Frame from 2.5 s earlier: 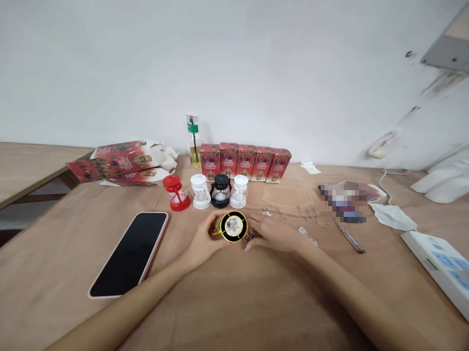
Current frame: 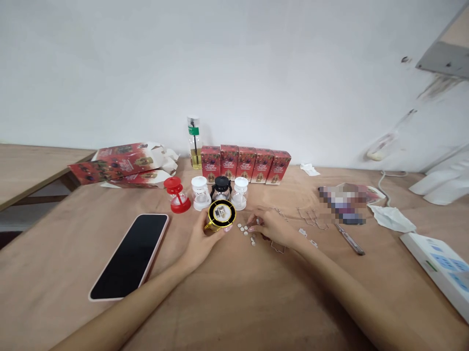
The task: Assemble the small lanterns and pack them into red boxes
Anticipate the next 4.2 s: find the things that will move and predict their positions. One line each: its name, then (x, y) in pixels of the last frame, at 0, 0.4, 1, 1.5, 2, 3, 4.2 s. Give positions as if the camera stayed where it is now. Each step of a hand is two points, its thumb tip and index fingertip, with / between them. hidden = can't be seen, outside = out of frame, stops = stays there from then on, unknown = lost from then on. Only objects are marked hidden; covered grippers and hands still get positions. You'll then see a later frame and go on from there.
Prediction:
gold lantern: (220, 216) (224, 220) (225, 222) stops
silver button battery: (245, 228) (245, 228) (245, 228) hidden hidden hidden (227, 218)
left hand: (229, 225)/(221, 211) (230, 231)/(222, 214) (231, 233)/(224, 215) (232, 233)/(225, 217) (232, 234)/(225, 217) stops
right hand: (249, 230)/(249, 227) (247, 230)/(248, 228) (246, 228)/(250, 228) (242, 230)/(245, 228) (243, 233)/(249, 222) (245, 221)/(244, 221) (231, 215)/(232, 219)

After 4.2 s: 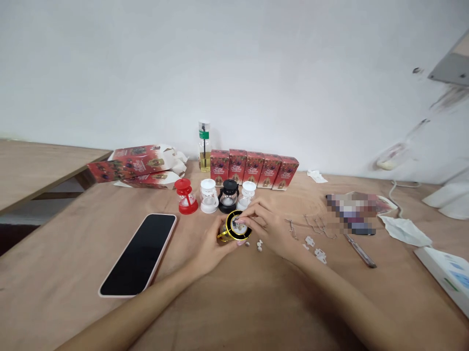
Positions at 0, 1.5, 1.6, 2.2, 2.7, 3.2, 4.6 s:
gold lantern: (234, 227) (229, 219) (228, 219) (231, 222) (234, 225) (230, 224) (234, 232)
white battery cover: hidden (311, 242) (310, 241) (287, 228) (245, 219) (239, 220) (241, 230)
left hand: (242, 239)/(236, 219) (237, 229)/(229, 214) (237, 230)/(229, 215) (237, 232)/(231, 217) (238, 237)/(232, 219) (237, 233)/(230, 219) (239, 245)/(234, 223)
right hand: (240, 218)/(240, 222) (308, 232)/(308, 229) (309, 243)/(311, 241) (287, 229)/(291, 222) (251, 217)/(240, 217) (254, 231)/(238, 222) (258, 246)/(244, 240)

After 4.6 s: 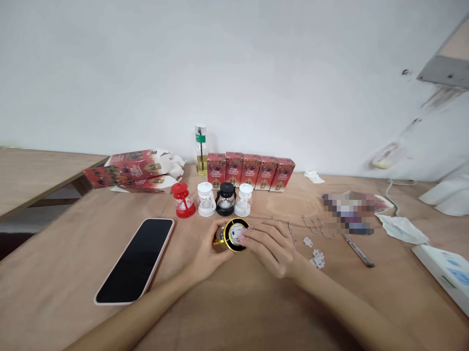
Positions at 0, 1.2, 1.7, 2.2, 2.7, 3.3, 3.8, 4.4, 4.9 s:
right hand: (254, 248)/(241, 242) (238, 241)/(243, 215) (238, 241)/(238, 223) (243, 233)/(241, 225) (243, 235)/(244, 225) (244, 235)/(242, 224) (243, 229)/(240, 223) (279, 215)/(275, 216) (279, 223)/(276, 220)

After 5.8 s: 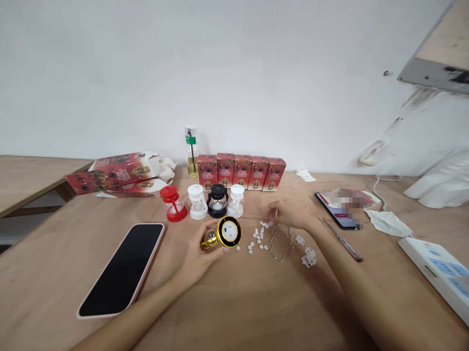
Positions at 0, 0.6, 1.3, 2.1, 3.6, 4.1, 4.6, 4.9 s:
gold lantern: (222, 234) (223, 235) (223, 235) (223, 235) (222, 235) (231, 300) (232, 297) (232, 295)
white battery cover: (231, 231) (231, 232) (231, 233) (231, 234) (229, 232) (240, 314) (241, 308) (241, 305)
left hand: (226, 245)/(220, 224) (227, 246)/(221, 225) (227, 246)/(221, 224) (228, 247)/(221, 225) (226, 246)/(220, 224) (232, 295)/(239, 263) (233, 310)/(239, 263) (235, 306)/(239, 262)
right hand: (270, 223)/(269, 220) (269, 229)/(269, 228) (264, 228)/(261, 230) (261, 235)/(259, 229) (265, 226)/(261, 225) (213, 233)/(213, 233) (186, 235)/(182, 228) (191, 238)/(196, 236)

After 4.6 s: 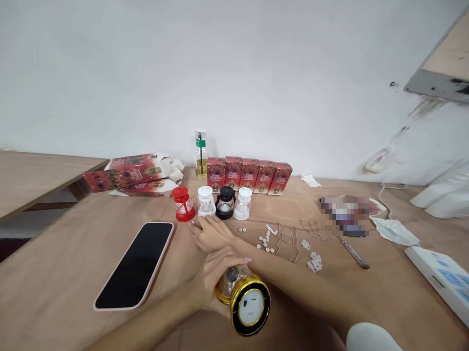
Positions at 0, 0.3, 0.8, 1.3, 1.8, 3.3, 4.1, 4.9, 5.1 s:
gold lantern: (243, 295) (242, 294) (243, 293) (244, 295) (240, 281) (233, 243) (232, 239) stops
white battery cover: (252, 307) (251, 304) (252, 303) (254, 305) (249, 287) (248, 243) (244, 236) (242, 232) (245, 231)
left hand: (243, 308)/(249, 264) (245, 305)/(249, 263) (244, 314)/(250, 263) (245, 319)/(251, 263) (247, 299)/(245, 255) (236, 251)/(236, 228) (238, 247)/(233, 227) (234, 245)/(219, 232) (237, 248)/(223, 231)
right hand: (194, 235)/(190, 228) (199, 238)/(204, 236) (195, 237)/(204, 234) (194, 239)/(201, 236) (206, 228)/(209, 229) (258, 238)/(254, 241) (246, 250)/(248, 231) (247, 249)/(247, 228) (249, 249)/(250, 225)

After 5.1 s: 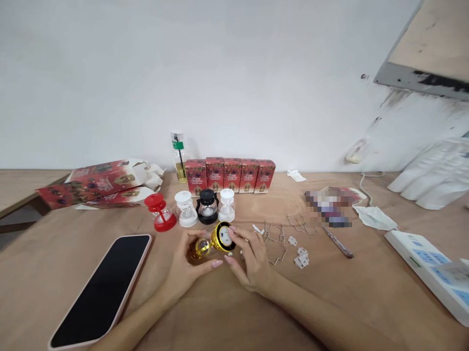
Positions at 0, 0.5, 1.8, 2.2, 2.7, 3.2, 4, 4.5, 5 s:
gold lantern: (213, 243) (203, 243) (204, 245) (204, 243) (202, 237) (207, 244) (217, 257) stops
bent wire handle: (295, 222) (295, 222) (295, 222) (295, 221) (269, 244) (235, 288) (255, 271) (244, 260) (242, 261)
left hand: (219, 255)/(204, 238) (207, 250)/(200, 234) (202, 239)/(201, 225) (204, 240)/(199, 228) (195, 231)/(198, 220) unknown
right hand: (230, 255)/(229, 230) (232, 257)/(224, 247) (303, 225)/(306, 231) (300, 225)/(303, 227) (278, 236)/(276, 240) (240, 275)/(241, 275) (246, 275)/(257, 244) (241, 271)/(247, 240) (241, 269)/(248, 241)

